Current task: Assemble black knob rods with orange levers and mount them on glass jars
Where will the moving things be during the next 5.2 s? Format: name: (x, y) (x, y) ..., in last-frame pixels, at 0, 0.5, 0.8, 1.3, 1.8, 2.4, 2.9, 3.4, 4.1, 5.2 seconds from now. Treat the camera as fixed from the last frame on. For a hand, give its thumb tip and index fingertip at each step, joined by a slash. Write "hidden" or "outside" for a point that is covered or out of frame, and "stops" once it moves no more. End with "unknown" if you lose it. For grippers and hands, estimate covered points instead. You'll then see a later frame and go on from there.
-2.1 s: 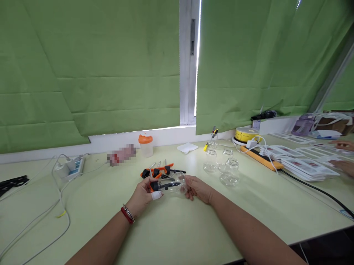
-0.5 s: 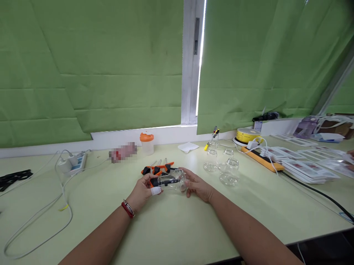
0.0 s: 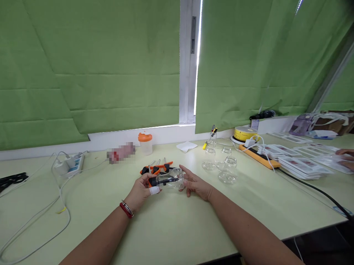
black knob rod with orange lever: (157, 181) (158, 181) (159, 183) (158, 182) (158, 181) (159, 182) (159, 182) (159, 182) (160, 183) (182, 160)
clear glass jar: (173, 180) (173, 180) (174, 182) (173, 181) (174, 180) (174, 181) (174, 181) (174, 181) (175, 182) (191, 167)
left hand: (161, 189)/(157, 178) (161, 189)/(158, 179) (162, 191)/(158, 180) (161, 189)/(157, 178) (161, 189)/(157, 178) (161, 189)/(158, 179) (161, 189)/(158, 178) (161, 190)/(158, 179) (162, 191)/(160, 179) (156, 181)/(149, 165)
right hand: (183, 180)/(180, 167) (183, 178)/(178, 170) (183, 176)/(177, 173) (182, 183)/(178, 169) (183, 177)/(177, 169) (183, 175)/(177, 171) (183, 176)/(177, 173) (182, 179)/(178, 171) (184, 173)/(179, 178) (187, 173)/(190, 160)

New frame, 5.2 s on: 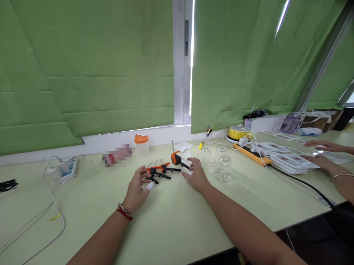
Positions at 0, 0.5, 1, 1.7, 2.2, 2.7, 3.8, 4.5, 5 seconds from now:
black knob rod with orange lever: (178, 160) (182, 151) stops
clear glass jar: (187, 166) (185, 160) stops
black knob rod with orange lever: (167, 169) (167, 169) (167, 169) (165, 170) (150, 179) (146, 178) (153, 181) (158, 183) (159, 183)
clear glass jar: (223, 169) (223, 169) (223, 169) (223, 169) hidden hidden (179, 180) (175, 183) (175, 181)
left hand: (154, 182)/(146, 166) (146, 180)/(141, 168) (146, 180)/(141, 169) (154, 184)/(150, 170) (155, 184)/(153, 174) (152, 181)/(149, 173) (156, 187)/(152, 179) (161, 190)/(157, 181) (161, 190)/(162, 178)
right hand: (184, 172)/(186, 160) (183, 161)/(187, 154) (183, 160)/(194, 151) (177, 173)/(174, 173) (201, 162)/(211, 150) unknown

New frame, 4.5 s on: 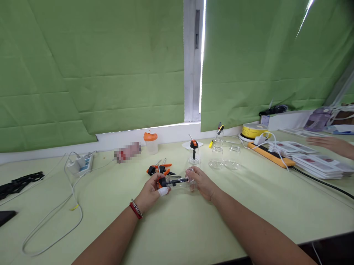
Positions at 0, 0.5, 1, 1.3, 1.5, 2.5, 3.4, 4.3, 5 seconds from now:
right hand: (187, 170)/(188, 172) (187, 173)/(188, 169) (185, 185)/(188, 168) (184, 192)/(187, 169) (185, 189)/(187, 171) (188, 175)/(185, 169) (190, 170)/(184, 171) (189, 169)/(183, 173) (190, 172)/(185, 168)

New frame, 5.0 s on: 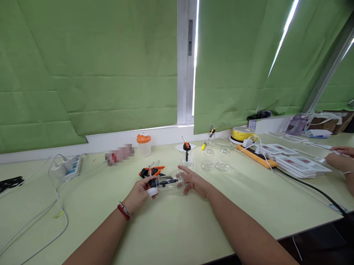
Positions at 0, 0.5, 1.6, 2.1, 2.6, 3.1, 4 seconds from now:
right hand: (183, 174)/(178, 170) (183, 175)/(178, 168) (181, 172)/(176, 175) (181, 174)/(176, 173) (181, 179)/(177, 169) (180, 181)/(177, 166) (177, 186)/(174, 167)

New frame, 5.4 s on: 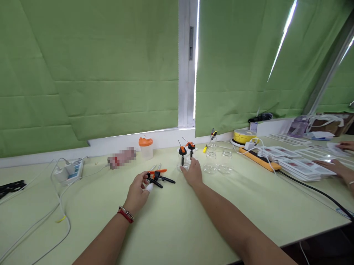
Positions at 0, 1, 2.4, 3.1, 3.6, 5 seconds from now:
black knob rod with orange lever: (160, 177) (158, 185) (154, 181) (157, 184) (163, 189) (162, 189)
clear glass jar: (210, 163) (210, 163) (190, 179) (185, 184) (179, 188) (177, 189)
left hand: (152, 183)/(149, 173) (158, 191)/(158, 178) (152, 186)/(150, 178) (156, 190)/(154, 181) (164, 195)/(162, 185) (164, 194)/(164, 183)
right hand: (182, 166)/(189, 158) (172, 186)/(169, 185) (193, 192)/(188, 170) (190, 197)/(185, 177) (182, 204)/(177, 181) (177, 198)/(175, 182)

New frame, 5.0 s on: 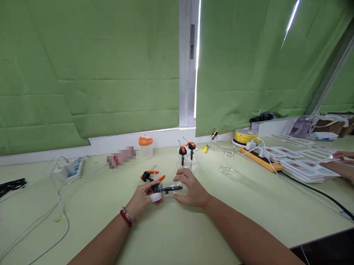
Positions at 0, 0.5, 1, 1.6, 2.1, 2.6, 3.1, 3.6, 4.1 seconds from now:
clear glass jar: (176, 189) (181, 195) (176, 185) (175, 185) (176, 188) (175, 187) (174, 187) stops
left hand: (163, 194)/(163, 183) (167, 202)/(167, 188) (161, 191)/(159, 181) (161, 193)/(159, 181) (162, 195)/(160, 182) (162, 196)/(160, 182) (161, 195)/(159, 182) (161, 193)/(159, 181) (160, 192)/(158, 181)
right hand: (176, 198)/(174, 182) (179, 181)/(178, 185) (183, 184)/(179, 172) (184, 182)/(178, 172) (185, 172)/(178, 185) (184, 172)/(178, 187) (182, 178)/(177, 181) (182, 179)/(177, 174) (182, 183)/(177, 173)

